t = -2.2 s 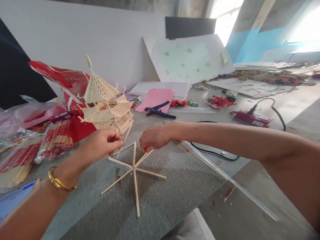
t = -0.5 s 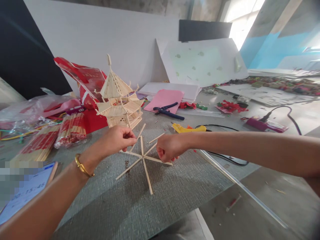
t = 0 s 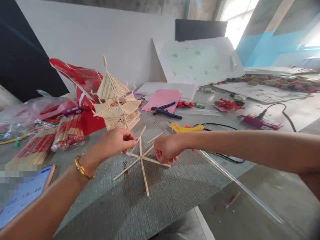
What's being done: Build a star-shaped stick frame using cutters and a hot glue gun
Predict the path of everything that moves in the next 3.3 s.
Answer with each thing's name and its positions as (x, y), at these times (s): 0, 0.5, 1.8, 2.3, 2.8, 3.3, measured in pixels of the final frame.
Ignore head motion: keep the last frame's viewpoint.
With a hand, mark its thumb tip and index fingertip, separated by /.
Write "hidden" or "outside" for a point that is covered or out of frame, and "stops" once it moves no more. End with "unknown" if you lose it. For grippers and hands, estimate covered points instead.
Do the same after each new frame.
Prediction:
yellow hot glue gun: (186, 129) hidden hidden (185, 115) (182, 124) (183, 132)
short wooden stick: (138, 139) (138, 138) (153, 140) (154, 139) (154, 138) (156, 137)
left hand: (137, 144)/(133, 147) (137, 142)/(134, 145) (149, 148)/(149, 149) (148, 147)/(151, 149) stops
right hand: (164, 164)/(166, 165) (169, 144)/(171, 146) unknown

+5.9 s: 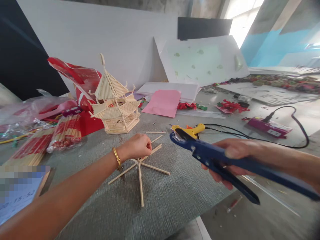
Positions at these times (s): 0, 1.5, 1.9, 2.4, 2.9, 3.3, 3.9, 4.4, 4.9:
dark blue cutters: (225, 163) (205, 162) (206, 162) (205, 162) (202, 158) (194, 148) (184, 137) (176, 116) (168, 111)
short wooden stick: (153, 141) (153, 141) (155, 139) (156, 138) (158, 137) (158, 136) (156, 119) hidden hidden
left hand: (148, 153)/(150, 156) (147, 151)/(150, 154) (151, 151)/(154, 155) (153, 152)/(155, 156) (153, 146)/(153, 149) (153, 139)/(153, 140) (149, 124)/(148, 125) (145, 104)/(145, 104) (144, 102)/(145, 100)
right hand: (224, 158)/(210, 171) (203, 168)/(198, 169) (204, 168)/(199, 170) (202, 169)/(198, 170) (190, 165)/(196, 171) (181, 156)/(193, 157) (170, 143)/(183, 144) (163, 122)/(174, 126) (161, 117)/(172, 117)

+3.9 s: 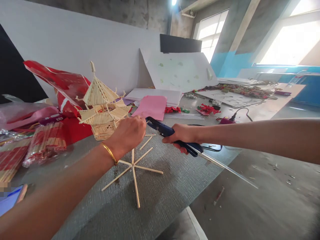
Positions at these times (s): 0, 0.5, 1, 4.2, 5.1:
dark blue cutters: (173, 135) (164, 118) (157, 114) (160, 117) (160, 118)
short wooden stick: (147, 122) hidden hidden (148, 140) (149, 140)
left hand: (141, 127)/(140, 128) (137, 108)/(136, 108) (136, 107)/(136, 105) (144, 151)/(145, 155) (144, 153)/(145, 155)
right hand: (161, 142)/(172, 142) (153, 124)/(163, 127) (151, 120)/(161, 119) (160, 123)/(165, 118) (160, 124)/(167, 119)

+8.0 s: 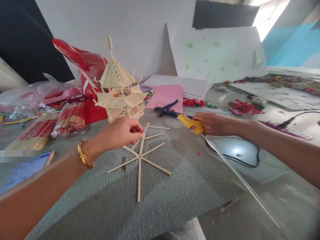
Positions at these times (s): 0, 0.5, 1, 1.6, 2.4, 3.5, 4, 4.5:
yellow hot glue gun: (191, 124) hidden hidden (185, 149) (176, 156) (168, 152) (170, 151) (173, 148)
short wooden stick: (142, 135) (145, 142) (134, 138) (148, 136) (141, 135) (137, 136) (139, 136) (141, 135)
left hand: (143, 136)/(140, 137) (144, 145)/(144, 146) (135, 140)/(135, 141) (151, 137)/(149, 139) (145, 134)/(143, 135) (139, 136)/(139, 137) (142, 136)/(141, 137) (143, 135)/(141, 137)

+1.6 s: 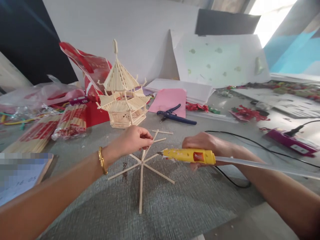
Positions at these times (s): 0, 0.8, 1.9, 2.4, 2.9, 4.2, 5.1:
yellow hot glue gun: (190, 156) (180, 164) (169, 161) (173, 158) (177, 155) (188, 148) (190, 149)
short wooden stick: (151, 142) (145, 140) (141, 141) (143, 141) (144, 140) (146, 142) (148, 142)
left hand: (155, 143)/(153, 145) (149, 140)/(147, 140) (143, 142)/(143, 143) (146, 141)/(144, 142) (147, 141)/(144, 142) (151, 142)/(147, 144) (152, 142)/(148, 143)
right hand: (190, 170)/(190, 159) (180, 175)/(181, 165) (171, 175)/(175, 166) (175, 172)/(181, 165) (180, 168)/(187, 163) (188, 160)/(197, 157) (191, 160)/(199, 158)

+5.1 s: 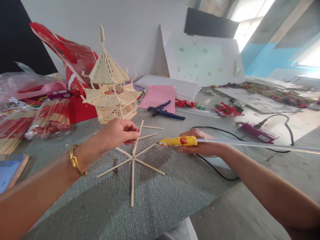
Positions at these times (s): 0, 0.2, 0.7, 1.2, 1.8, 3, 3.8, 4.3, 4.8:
yellow hot glue gun: (178, 141) (178, 141) (182, 140) (175, 144) (176, 142) hidden (197, 123) stops
short wooden stick: (138, 136) (139, 137) (138, 136) (139, 137) (139, 137) (148, 141) (151, 142) (151, 143) (150, 145)
left hand: (143, 136)/(139, 138) (143, 136)/(139, 138) (143, 136)/(139, 137) (143, 137)/(140, 139) (143, 137)/(140, 138) (146, 144)/(146, 146) (147, 144)/(147, 146) (148, 145)/(148, 149) (148, 145)/(149, 149)

